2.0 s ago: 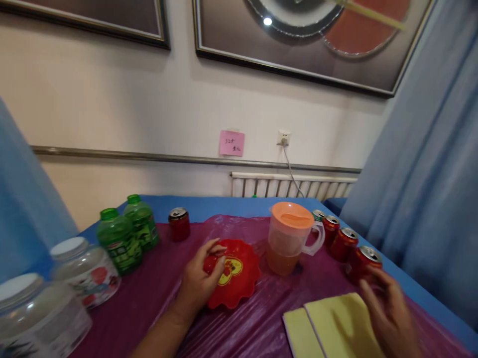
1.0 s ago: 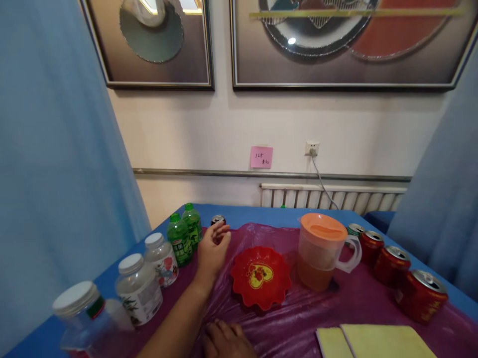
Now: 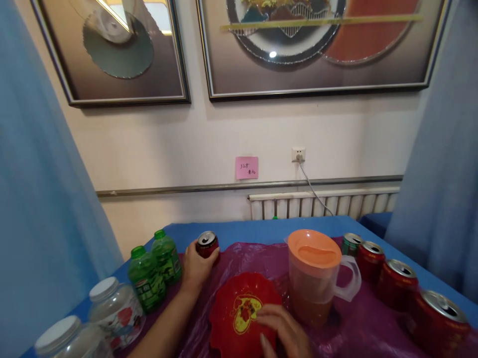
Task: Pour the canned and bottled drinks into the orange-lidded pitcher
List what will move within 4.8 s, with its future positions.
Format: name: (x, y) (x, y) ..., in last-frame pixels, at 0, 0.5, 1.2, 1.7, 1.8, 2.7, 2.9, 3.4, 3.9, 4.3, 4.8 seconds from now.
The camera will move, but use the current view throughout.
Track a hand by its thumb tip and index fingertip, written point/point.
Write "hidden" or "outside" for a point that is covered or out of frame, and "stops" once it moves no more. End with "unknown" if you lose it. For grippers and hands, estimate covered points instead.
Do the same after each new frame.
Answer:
red can with black rim: (208, 248) (270, 308) (260, 301) (247, 283) (248, 282) (251, 288) (253, 289) (254, 292) (253, 298) stops
orange-lidded pitcher: (313, 277) (313, 277) (313, 277) (313, 277) (313, 277) (313, 275) (316, 282) (310, 273) (305, 276) stops
left hand: (217, 250)/(204, 242) (280, 337)/(266, 278) (261, 330)/(260, 277) (255, 296)/(246, 267) (254, 296)/(245, 266) (255, 303)/(247, 271) (255, 306)/(247, 273) (258, 312)/(251, 277) (260, 320)/(254, 284) (260, 321)/(254, 287) (261, 323)/(254, 288)

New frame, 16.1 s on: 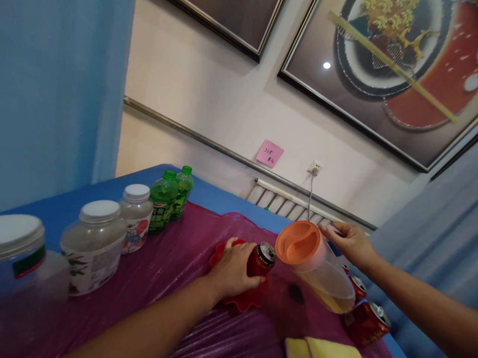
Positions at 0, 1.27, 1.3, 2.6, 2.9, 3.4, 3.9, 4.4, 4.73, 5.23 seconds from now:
red can with black rim: (261, 261) (260, 261) (260, 261) (260, 261) (259, 261) (259, 259) (261, 256) (265, 253) (265, 249) (268, 248)
orange-lidded pitcher: (314, 266) (313, 266) (313, 266) (314, 267) (313, 268) (310, 269) (308, 265) (309, 264) (308, 260) (300, 252)
left hand: (265, 282)/(261, 254) (264, 283)/(260, 252) (264, 283)/(260, 252) (264, 283)/(260, 252) (263, 283)/(261, 254) (262, 280)/(260, 253) (260, 278)/(260, 250) (258, 274)/(260, 247) (257, 270)/(257, 241) (257, 262)/(255, 235)
right hand: (319, 227)/(341, 241) (317, 227)/(339, 242) (317, 227)/(339, 242) (318, 228)/(339, 243) (317, 230)/(338, 244) (318, 231)/(336, 246) (320, 230)/(336, 246) (327, 229)/(338, 247) (330, 225)/(340, 245) (335, 231)/(337, 249)

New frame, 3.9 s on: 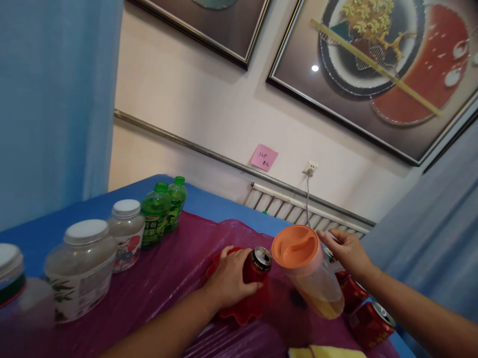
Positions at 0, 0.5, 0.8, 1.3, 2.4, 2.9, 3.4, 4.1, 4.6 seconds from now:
red can with black rim: (257, 266) (256, 265) (255, 261) (253, 259) (259, 265) (328, 299) (411, 354) outside outside
orange-lidded pitcher: (308, 271) (310, 268) (310, 264) (303, 256) (312, 258) stops
left hand: (259, 288)/(259, 258) (258, 283)/(258, 254) (257, 280)/(255, 249) (256, 271)/(253, 243) (262, 273)/(256, 239) (275, 275)/(268, 240) (268, 254)/(261, 227) (267, 270)/(275, 249) (275, 276)/(287, 250)
right hand: (317, 233)/(334, 249) (324, 233)/(336, 250) (326, 228)/(338, 248) (333, 233)/(336, 252) (257, 289)/(279, 251) (324, 308)/(335, 282) (403, 340)/(422, 347) outside outside

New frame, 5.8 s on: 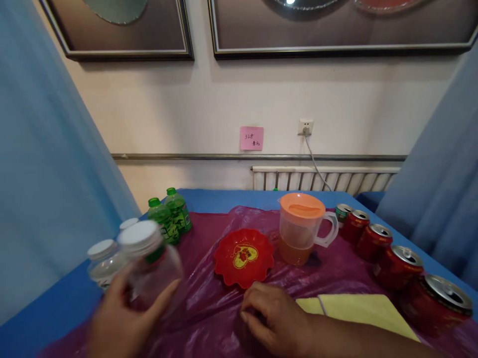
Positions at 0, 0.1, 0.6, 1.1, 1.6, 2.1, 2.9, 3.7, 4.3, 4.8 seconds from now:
clear bottle with green neck label: (188, 254) (196, 249) (237, 235) (239, 242) (241, 243) (241, 242) (241, 244) (221, 232) (224, 231) (227, 234)
white bottle cap: (184, 217) (193, 213) (266, 235) (267, 244) (264, 246) (265, 246) (265, 248) (263, 254) (259, 299) (265, 312)
right hand: (246, 316)/(243, 320) (250, 300)/(247, 302) (263, 245)/(271, 229) (265, 249)/(266, 244) (266, 256)/(264, 241) (266, 253)/(263, 240) (265, 260)/(265, 236) (264, 265)/(261, 245) (256, 310)/(265, 301) (268, 309)/(276, 308)

